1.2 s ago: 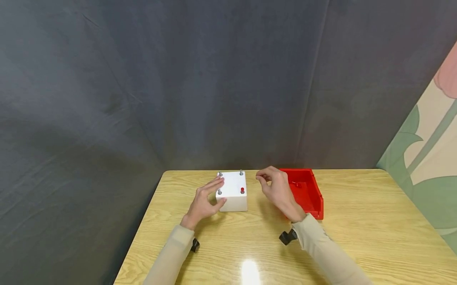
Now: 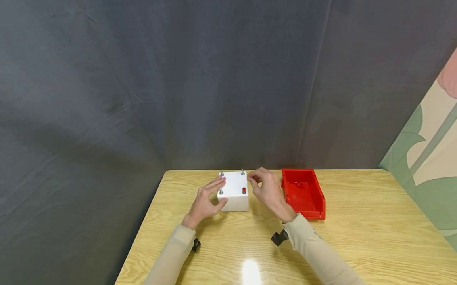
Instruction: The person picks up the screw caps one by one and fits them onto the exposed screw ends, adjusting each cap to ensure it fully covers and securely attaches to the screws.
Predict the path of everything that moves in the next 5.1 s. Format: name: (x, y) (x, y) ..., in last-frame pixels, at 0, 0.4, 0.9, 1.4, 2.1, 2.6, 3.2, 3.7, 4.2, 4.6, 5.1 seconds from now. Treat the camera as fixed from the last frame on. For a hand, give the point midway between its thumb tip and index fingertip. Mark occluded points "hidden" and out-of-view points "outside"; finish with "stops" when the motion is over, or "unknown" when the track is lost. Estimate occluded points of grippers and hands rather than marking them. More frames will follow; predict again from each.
small red screw cap: (248, 179) (246, 179) (243, 179) (241, 179) (235, 180) (232, 181) (229, 182) (227, 183) (225, 184) (223, 186) (222, 187)
right hand: (253, 178) (251, 179) (248, 180) (246, 180) (240, 181) (237, 181) (234, 181) (232, 182) (229, 183) (227, 185) (226, 186)

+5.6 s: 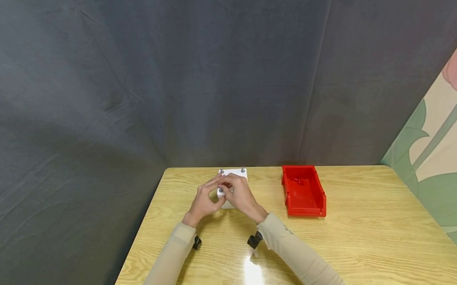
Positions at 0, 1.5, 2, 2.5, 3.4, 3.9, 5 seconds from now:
right hand: (224, 185) (224, 186) (224, 186) (225, 187) (226, 186) (229, 183) (239, 181)

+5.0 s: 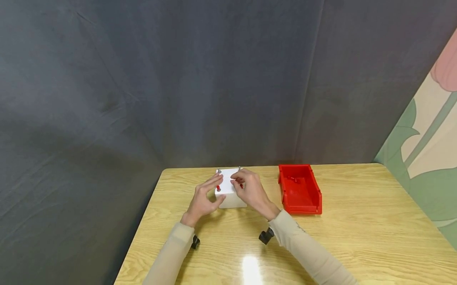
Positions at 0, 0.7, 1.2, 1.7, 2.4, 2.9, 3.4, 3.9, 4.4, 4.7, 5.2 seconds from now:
right hand: (237, 181) (243, 181) (247, 180) (251, 179) (258, 178) (264, 176) (267, 174) (271, 173) (273, 173) (276, 172) (282, 172)

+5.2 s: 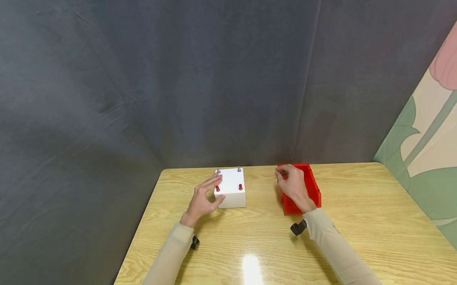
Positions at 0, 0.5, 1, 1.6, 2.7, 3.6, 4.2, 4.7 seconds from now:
right hand: (281, 172) (287, 171) (292, 171) (296, 172) (298, 180) (297, 180) (296, 179) (294, 177)

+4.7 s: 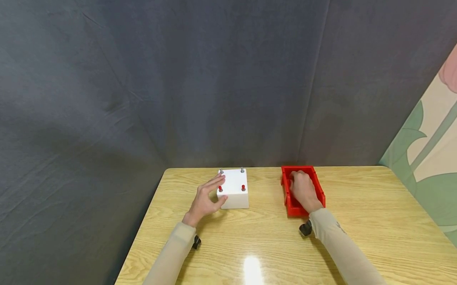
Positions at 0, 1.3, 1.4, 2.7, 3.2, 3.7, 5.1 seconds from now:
small red screw cap: hidden hidden hidden (273, 168) (266, 165) (262, 164) hidden
right hand: (297, 179) (293, 171) (292, 170) (277, 167) (271, 166) (266, 164) unknown

